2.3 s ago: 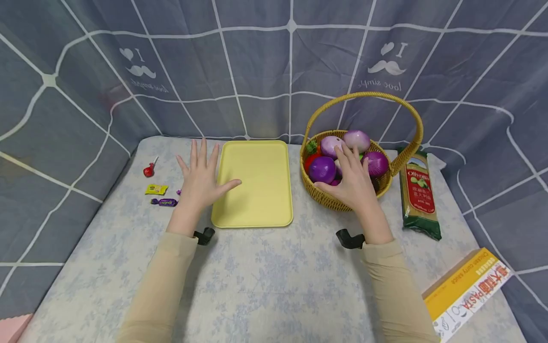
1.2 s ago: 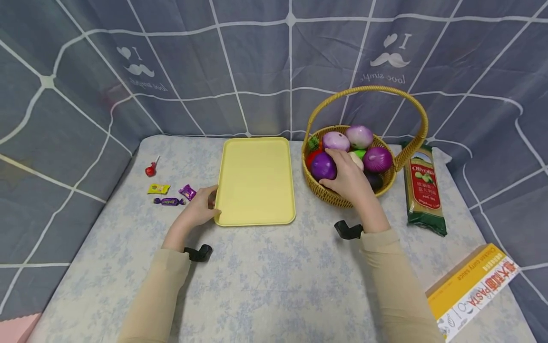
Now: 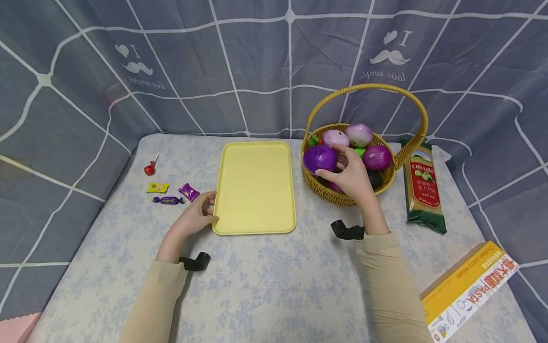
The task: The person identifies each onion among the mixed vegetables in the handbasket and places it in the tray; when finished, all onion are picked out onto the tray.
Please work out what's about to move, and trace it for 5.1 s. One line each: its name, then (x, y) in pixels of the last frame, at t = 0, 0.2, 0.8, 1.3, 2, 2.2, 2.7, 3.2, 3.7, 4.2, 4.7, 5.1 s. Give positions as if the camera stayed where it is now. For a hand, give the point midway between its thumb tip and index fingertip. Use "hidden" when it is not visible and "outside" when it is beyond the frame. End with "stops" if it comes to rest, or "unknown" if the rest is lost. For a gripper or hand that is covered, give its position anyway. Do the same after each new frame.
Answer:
dark purple onion: (320, 160) (301, 161) (254, 163) (247, 163) stops
white onion: (343, 160) (343, 160) (343, 160) (343, 160) (343, 160) (343, 160) (343, 160) (343, 160) (349, 159) (349, 160) (349, 158) (330, 152)
right hand: (322, 158) (304, 159) (254, 161) (247, 163) (261, 158) (280, 154) (346, 147) (355, 152) (351, 155) (348, 157) (350, 155) (331, 151)

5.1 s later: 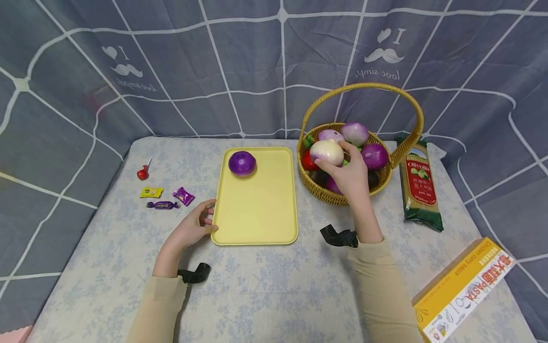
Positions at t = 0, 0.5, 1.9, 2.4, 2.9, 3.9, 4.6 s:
white onion: (326, 153) (279, 164) (273, 167) stops
right hand: (327, 151) (277, 161) (271, 163) (271, 166) (329, 164) (338, 176) (338, 179)

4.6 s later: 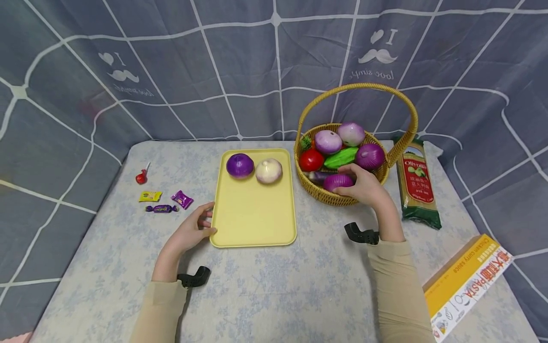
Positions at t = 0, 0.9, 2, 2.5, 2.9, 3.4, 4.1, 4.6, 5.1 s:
magenta onion: (338, 183) (284, 175) (240, 194) stops
right hand: (335, 179) (281, 175) (240, 187) (240, 189) (244, 187) (274, 164) (328, 140) (334, 139) (329, 140)

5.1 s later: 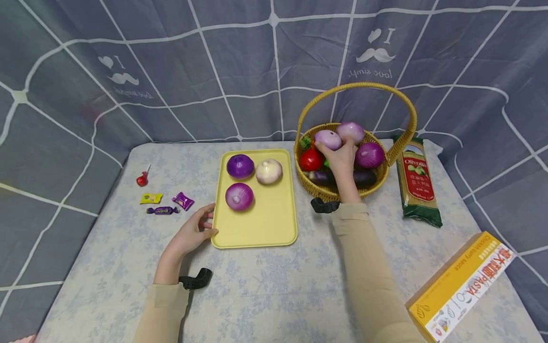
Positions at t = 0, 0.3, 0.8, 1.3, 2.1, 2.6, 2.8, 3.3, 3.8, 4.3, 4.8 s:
pale lilac onion: (328, 141) (328, 141) (328, 141) (329, 145) (293, 171) (272, 189) (270, 192) (269, 192) (272, 188) (275, 187) (265, 198)
right hand: (328, 140) (328, 140) (328, 141) (331, 145) (295, 170) (273, 190) (271, 192) (270, 193) (272, 189) (272, 186) (282, 171)

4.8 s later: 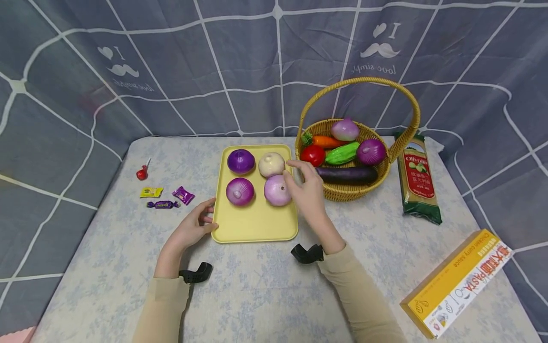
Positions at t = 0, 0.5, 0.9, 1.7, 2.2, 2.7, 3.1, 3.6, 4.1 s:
magenta onion: (371, 152) (371, 152) (371, 152) (368, 150) (368, 151) (367, 152) (364, 157) (362, 156) (356, 154)
right hand: (284, 167) (340, 142) (361, 140) (363, 144) (366, 148) (368, 149) (363, 155) (362, 155) (355, 151)

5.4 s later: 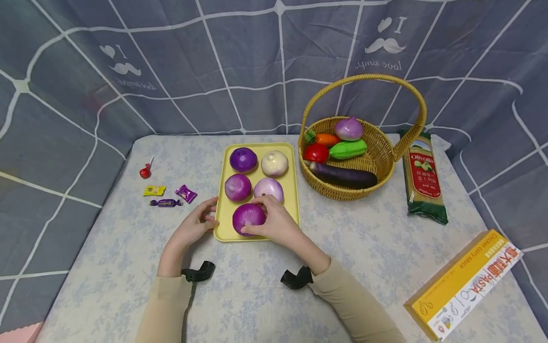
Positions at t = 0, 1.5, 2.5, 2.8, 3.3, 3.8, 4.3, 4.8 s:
right hand: (243, 216) (271, 181) (350, 125) (355, 119) (358, 112) (354, 124) stops

